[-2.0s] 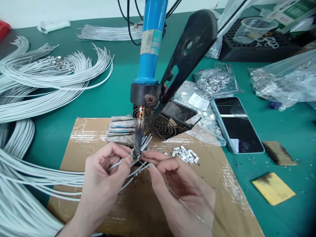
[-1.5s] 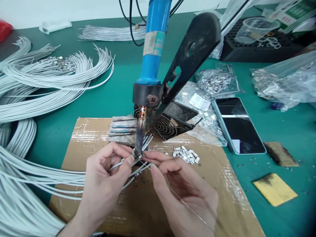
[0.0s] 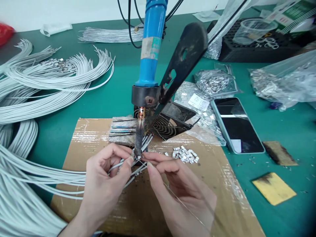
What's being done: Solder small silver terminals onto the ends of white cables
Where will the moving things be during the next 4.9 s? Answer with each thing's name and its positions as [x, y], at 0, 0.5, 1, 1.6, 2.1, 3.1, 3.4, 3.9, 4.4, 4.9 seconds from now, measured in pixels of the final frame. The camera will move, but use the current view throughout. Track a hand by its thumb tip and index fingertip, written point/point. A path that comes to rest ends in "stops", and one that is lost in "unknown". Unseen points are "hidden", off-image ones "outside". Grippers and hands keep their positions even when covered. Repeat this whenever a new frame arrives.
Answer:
thin silver solder wire: [177, 197] [176, 198] [175, 198] [175, 198] [174, 197] [172, 196] [172, 197] [172, 197] [172, 197] [170, 195]
right hand: [150, 163]/[152, 178] [149, 163]/[150, 177] [147, 164]/[148, 176] [147, 165]/[149, 176] [147, 162]/[147, 173] [146, 162]/[145, 172] stops

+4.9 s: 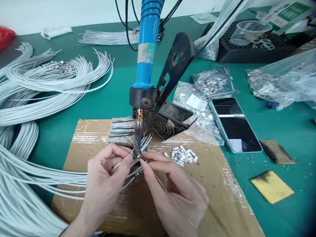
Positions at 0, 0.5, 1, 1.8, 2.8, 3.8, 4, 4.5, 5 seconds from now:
thin silver solder wire: [169, 194] [170, 195] [170, 196] [170, 197] [189, 233] [210, 221] [215, 229] outside [198, 233]
white cable: [71, 192] [71, 191] [70, 191] [71, 194] [67, 221] hidden hidden hidden hidden
white cable: hidden hidden hidden hidden hidden [61, 225] [67, 229] [68, 225] [68, 226]
small silver terminal: [138, 157] [139, 157] [139, 157] [138, 158] [149, 197] hidden hidden hidden hidden
small silver terminal: hidden hidden hidden hidden hidden hidden [177, 186] [147, 219] [159, 212]
left hand: [134, 155]/[132, 160] [134, 155]/[132, 161] [133, 155]/[131, 161] [133, 158]/[133, 163] [125, 207]/[127, 222] outside/[115, 226] [149, 224]/[139, 218] [144, 208]/[140, 225] [144, 206]/[136, 216]
right hand: [145, 161]/[144, 169] [146, 161]/[144, 170] [146, 162]/[145, 171] [145, 163]/[144, 173] [160, 191]/[154, 205] [173, 174]/[170, 176] [178, 183]/[175, 184] [146, 217]/[141, 213] [159, 200]/[153, 197]

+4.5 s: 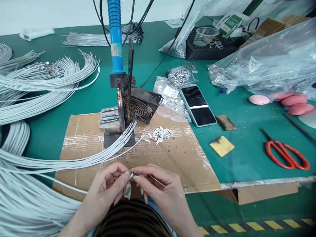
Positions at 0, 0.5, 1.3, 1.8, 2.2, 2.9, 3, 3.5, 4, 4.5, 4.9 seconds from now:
thin silver solder wire: [165, 186] [168, 175] [160, 180] [164, 187] [162, 182] [150, 183] [157, 178] [159, 172] [159, 168] [157, 168] [157, 170]
white cable: [72, 188] [72, 189] [75, 185] [71, 189] [70, 185] [69, 183] [70, 183] [71, 181] [73, 180] [73, 178] [74, 177]
small silver terminal: [134, 176] [143, 170] [136, 180] [134, 180] [132, 175] [128, 163] [132, 162] [133, 158] [133, 160] [131, 161] [131, 160]
left hand: [132, 169]/[130, 184] [131, 167]/[127, 179] [131, 168]/[127, 180] [132, 171]/[123, 183] [127, 166]/[123, 178] [125, 159]/[123, 165] [128, 161]/[125, 166] [128, 160]/[125, 165] [128, 160]/[125, 165] [130, 163]/[127, 165] [130, 161]/[127, 164]
right hand: [133, 175]/[130, 174] [142, 161]/[139, 162] [133, 170]/[129, 174] [132, 176]/[126, 181] [130, 170]/[127, 177] [132, 167]/[122, 164] [135, 162]/[130, 161] [136, 156]/[132, 156] [134, 157]/[132, 157] [133, 158]/[128, 157] [134, 159]/[129, 156]

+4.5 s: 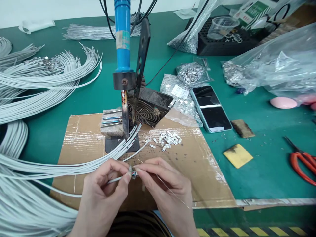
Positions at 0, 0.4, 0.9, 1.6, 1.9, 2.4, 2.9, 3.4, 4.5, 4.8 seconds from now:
thin silver solder wire: [165, 185] [166, 186] [162, 172] [158, 169] stops
white cable: [68, 195] [70, 193] [67, 192] [69, 178] [70, 176] [69, 175] [68, 175] stops
small silver terminal: [135, 173] [135, 172] [132, 156] [129, 142] stops
left hand: [134, 175]/[131, 179] [134, 173]/[131, 177] [127, 158]/[124, 162] [125, 145]/[124, 148] [125, 144]/[125, 146] [124, 141]/[123, 144] [124, 142]/[122, 145] stops
right hand: [137, 169]/[132, 169] [138, 169]/[132, 168] [157, 157]/[154, 170] [144, 151]/[145, 162] [144, 149]/[145, 160] [143, 147]/[145, 158] [142, 148]/[144, 159] stops

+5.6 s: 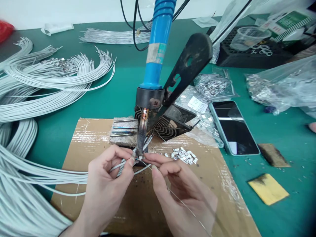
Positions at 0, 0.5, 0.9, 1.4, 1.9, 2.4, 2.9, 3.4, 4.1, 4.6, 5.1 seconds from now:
thin silver solder wire: [177, 197] [177, 197] [177, 197] [177, 196] [178, 199] [176, 200] [235, 201] [200, 205] [201, 223] [192, 221] [187, 218]
white cable: [71, 195] [70, 195] [70, 195] [70, 195] [70, 196] [70, 201] [74, 217] [103, 211] [66, 221] [64, 219] [65, 217]
white cable: hidden hidden hidden hidden hidden hidden hidden hidden [63, 214] [62, 209] [69, 204]
small silver terminal: [140, 158] [140, 158] [141, 158] [141, 159] [140, 159] [139, 161] [161, 220] [155, 189] [155, 192] [152, 194] [152, 196]
small silver terminal: hidden hidden hidden hidden hidden hidden hidden [161, 161] [161, 203] [153, 203] [153, 202]
left hand: [134, 161]/[133, 163] [134, 160]/[133, 163] [134, 162]/[133, 165] [134, 161]/[134, 166] [133, 161]/[133, 166] [133, 164]/[133, 169] [136, 207]/[144, 218] [100, 187]/[103, 185] [135, 205]/[132, 219] [129, 198]/[124, 217] [132, 198]/[127, 213]
right hand: [153, 166]/[155, 182] [152, 165]/[155, 181] [151, 165]/[154, 180] [152, 164]/[153, 180] [151, 165]/[152, 181] [149, 169]/[150, 184] [263, 190]/[206, 176] [165, 165]/[162, 163] [159, 194]/[158, 194] [153, 191]/[151, 196] [152, 190]/[149, 192]

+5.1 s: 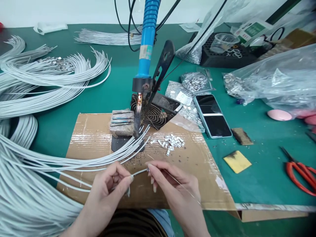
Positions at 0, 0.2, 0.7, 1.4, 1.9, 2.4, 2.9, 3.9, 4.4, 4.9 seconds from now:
thin silver solder wire: [175, 180] [168, 186] [181, 182] [163, 187] [160, 183] [170, 188] [167, 182] [170, 183] [167, 186] [168, 188]
white cable: [78, 181] [77, 180] [72, 177] [75, 183] [75, 181] [74, 183] [75, 194] [74, 192] stops
small silver terminal: [148, 170] [139, 173] [182, 189] [182, 189] [182, 189] hidden hidden hidden hidden hidden
small silver terminal: [149, 174] [139, 174] [153, 166] [133, 172] [132, 177] [134, 181] [136, 175] [139, 171] [137, 173] [137, 174]
left hand: [132, 174]/[128, 187] [127, 166]/[124, 179] [114, 162]/[116, 168] [127, 165]/[125, 176] [128, 169]/[124, 180] [130, 171]/[124, 183] [130, 168]/[132, 177] [136, 170]/[130, 173] stops
right hand: [148, 164]/[146, 167] [139, 169]/[134, 167] [154, 164]/[151, 164] [133, 169]/[127, 167] [131, 171]/[128, 171] [133, 176]/[126, 180] [133, 170]/[130, 177] [140, 170]/[135, 167] [138, 173]/[133, 170] [139, 173]/[135, 170]

